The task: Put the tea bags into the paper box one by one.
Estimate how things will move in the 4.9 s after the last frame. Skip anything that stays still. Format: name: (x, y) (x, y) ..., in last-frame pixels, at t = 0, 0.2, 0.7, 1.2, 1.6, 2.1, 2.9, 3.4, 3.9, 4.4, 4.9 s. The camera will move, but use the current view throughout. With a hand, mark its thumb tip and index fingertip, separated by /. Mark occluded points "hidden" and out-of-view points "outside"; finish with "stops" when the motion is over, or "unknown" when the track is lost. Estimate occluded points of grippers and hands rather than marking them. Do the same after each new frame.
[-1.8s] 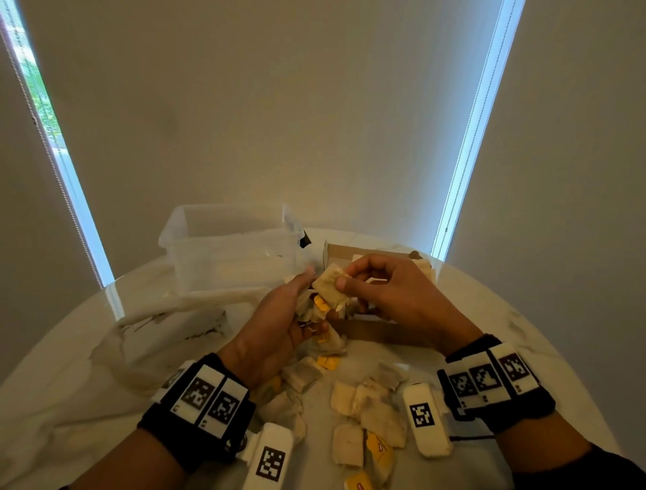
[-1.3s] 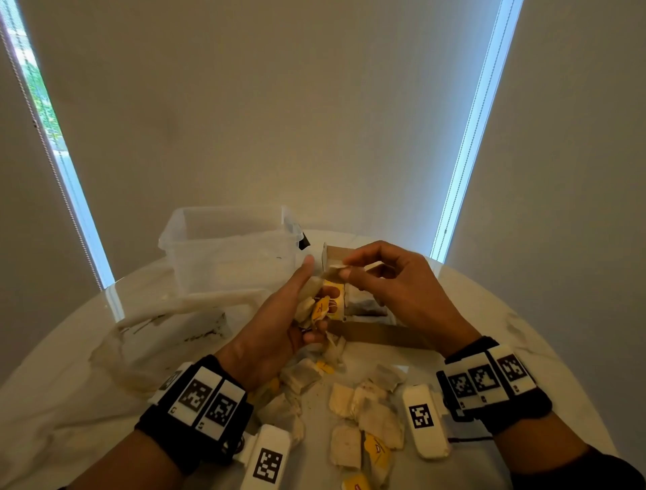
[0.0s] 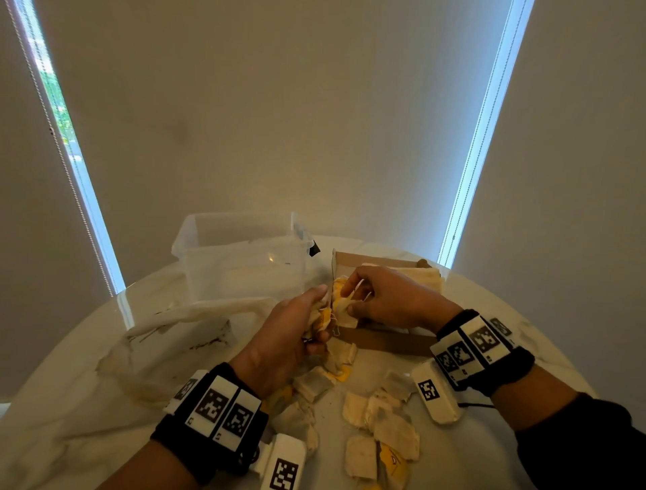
tea bag with yellow tag: hidden hidden hidden hidden hidden (332, 287) (344, 278) (344, 313) (343, 312) (338, 309) (337, 312)
left hand: (326, 288)/(336, 308) (325, 289)/(338, 313) (316, 282)/(334, 314) (316, 281)/(339, 316) (302, 272)/(340, 306) (315, 271)/(339, 294) (327, 286)/(333, 294) (326, 293)/(330, 311) (325, 294)/(335, 315) stops
right hand: (346, 307)/(343, 291) (345, 310)/(336, 296) (345, 321)/(330, 298) (338, 320)/(331, 295) (315, 290)/(313, 278) (345, 276)/(343, 272) (352, 271)/(351, 271) (341, 307)/(348, 303) (342, 310)/(348, 296) (344, 322)/(348, 315) (342, 317)/(345, 310)

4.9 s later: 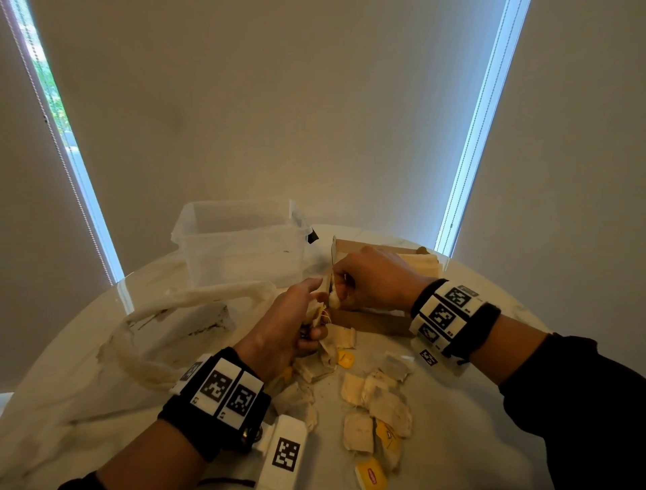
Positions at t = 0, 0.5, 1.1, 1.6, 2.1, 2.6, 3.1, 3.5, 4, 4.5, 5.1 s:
bunch of tea bags: (317, 314) (313, 311) (318, 311) (319, 301) (318, 310) (317, 294) hidden hidden hidden hidden hidden
tea bag with yellow tag: hidden hidden hidden (340, 266) (340, 281) (352, 266) (348, 269) (407, 218) (415, 277) (409, 290) hidden
left hand: (319, 280)/(333, 304) (292, 255)/(324, 291) (291, 250)/(332, 290) (316, 252)/(341, 282) (330, 266)/(338, 274) (317, 253)/(331, 269) (331, 259)/(339, 263) (329, 269)/(336, 274) (345, 289)/(350, 303) (347, 289)/(352, 304) (299, 249)/(336, 276)
right hand: (340, 302)/(343, 295) (316, 278)/(331, 277) (327, 281)/(325, 273) (341, 264)/(345, 255) (344, 261)/(339, 261) (363, 247)/(358, 251) (360, 251)/(359, 259) (414, 214)/(411, 216) (418, 268)/(423, 268) (407, 289)/(412, 283) (334, 291)/(338, 286)

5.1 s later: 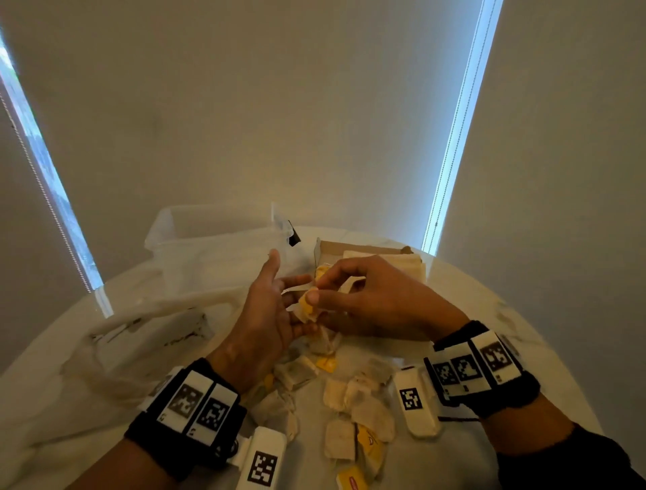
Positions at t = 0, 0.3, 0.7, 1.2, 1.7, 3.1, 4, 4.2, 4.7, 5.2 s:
tea bag with yellow tag: (308, 305) (314, 301) (326, 283) (340, 277) (362, 276) hidden hidden hidden hidden (416, 299)
tea bag with yellow tag: hidden hidden hidden hidden hidden (320, 322) (322, 329) (333, 307) (327, 290) (391, 251)
left hand: (278, 252)/(317, 279) (302, 258)/(328, 279) (312, 276)/(322, 281) (323, 275)/(329, 270) (328, 289)/(335, 287) (266, 239)/(310, 262) (280, 238)/(320, 257) (309, 250)/(334, 267) (327, 289)/(330, 286) (328, 293)/(331, 285)
right hand: (312, 295)/(318, 289) (317, 289)/(320, 288) (337, 266)/(337, 265) (348, 257)/(350, 265) (365, 259)/(368, 258) (310, 301)/(315, 291) (323, 291)/(324, 291) (340, 265)/(338, 268) (338, 263)/(339, 249) (401, 242)/(403, 242)

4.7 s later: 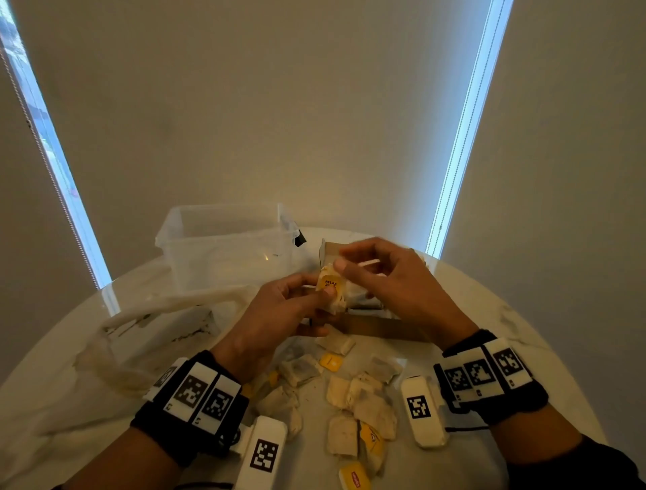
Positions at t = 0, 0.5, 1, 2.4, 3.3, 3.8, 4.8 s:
tea bag with yellow tag: (332, 289) (396, 252) (395, 300) (400, 300) hidden hidden hidden
bunch of tea bags: hidden hidden hidden (371, 419) (292, 300) (294, 297) (304, 306)
left hand: (332, 288)/(335, 285) (333, 292)/(336, 284) (337, 296)/(341, 296) (355, 453)/(394, 402) (295, 278)/(314, 287) (291, 249)/(301, 280) (320, 278)/(325, 296)
right hand: (343, 262)/(344, 249) (406, 243)/(407, 243) (397, 292)/(400, 291) (369, 309)/(366, 307) (303, 291)/(315, 271) (329, 283)/(330, 298) (351, 249)/(342, 246)

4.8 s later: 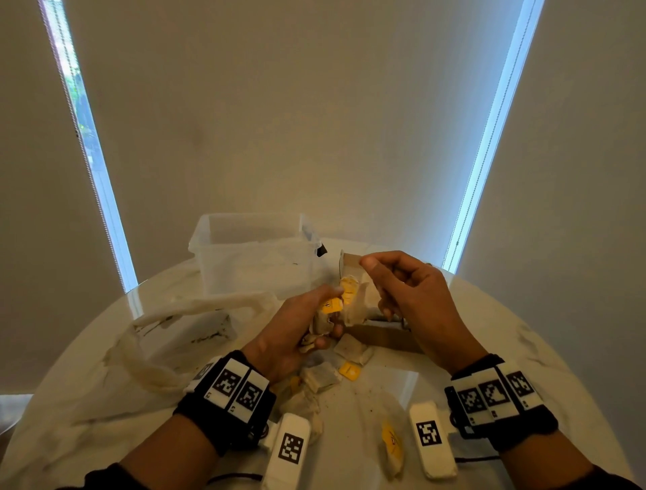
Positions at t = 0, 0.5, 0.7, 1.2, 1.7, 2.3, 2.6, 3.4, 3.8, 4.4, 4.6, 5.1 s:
bunch of tea bags: (326, 315) (337, 320) (334, 318) (342, 332) (341, 324) (338, 319) (336, 322) (334, 328) (333, 317) (328, 315) (328, 319) (324, 326)
tea bag with yellow tag: (356, 306) (364, 317) (377, 327) (360, 326) (360, 311) (363, 317) (361, 317) (355, 315) (356, 301) (351, 297) (352, 304) (351, 317)
left hand: (342, 289)/(346, 307) (354, 282)/(365, 297) (351, 286)/(360, 291) (363, 304)/(375, 295) (361, 299)/(367, 304) (357, 297)/(375, 291) (358, 304)/(371, 287) (351, 305)/(365, 292) (350, 294)/(360, 279) (342, 295)/(355, 273) (337, 301)/(355, 278) (347, 300)/(353, 293)
right hand: (375, 262)/(365, 259) (374, 268)/(364, 271) (399, 271)/(377, 262) (395, 281)/(372, 265) (390, 272)/(383, 256) (398, 261)/(399, 253) (398, 259)/(401, 250) (374, 271)/(371, 260) (371, 286)/(368, 275) (359, 295)/(359, 282) (355, 289)/(361, 268) (352, 304)/(352, 284)

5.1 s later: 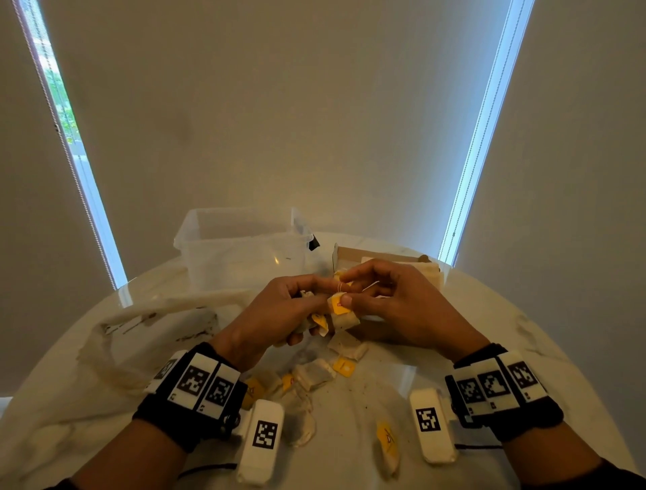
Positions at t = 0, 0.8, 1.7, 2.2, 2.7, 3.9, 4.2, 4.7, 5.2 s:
tea bag with yellow tag: (342, 311) (346, 308) (388, 304) stops
tea bag with yellow tag: hidden hidden hidden hidden (324, 307) (358, 270) (364, 268) (366, 301) (369, 303)
left hand: (338, 293)/(346, 286) (329, 285)/(336, 281) (336, 301)/(347, 302) (335, 302)/(346, 306) (321, 267)/(339, 292) (324, 274)/(328, 280) (324, 280)/(329, 283) (326, 285)/(333, 288) (325, 284)/(332, 290)
right hand: (345, 298)/(344, 277) (348, 296)/(347, 292) (388, 291)/(394, 291) (389, 296)/(395, 292) (393, 257)/(392, 252) (360, 255)/(361, 253) (360, 258)/(363, 258) (362, 288)/(366, 285) (362, 290)/(368, 280)

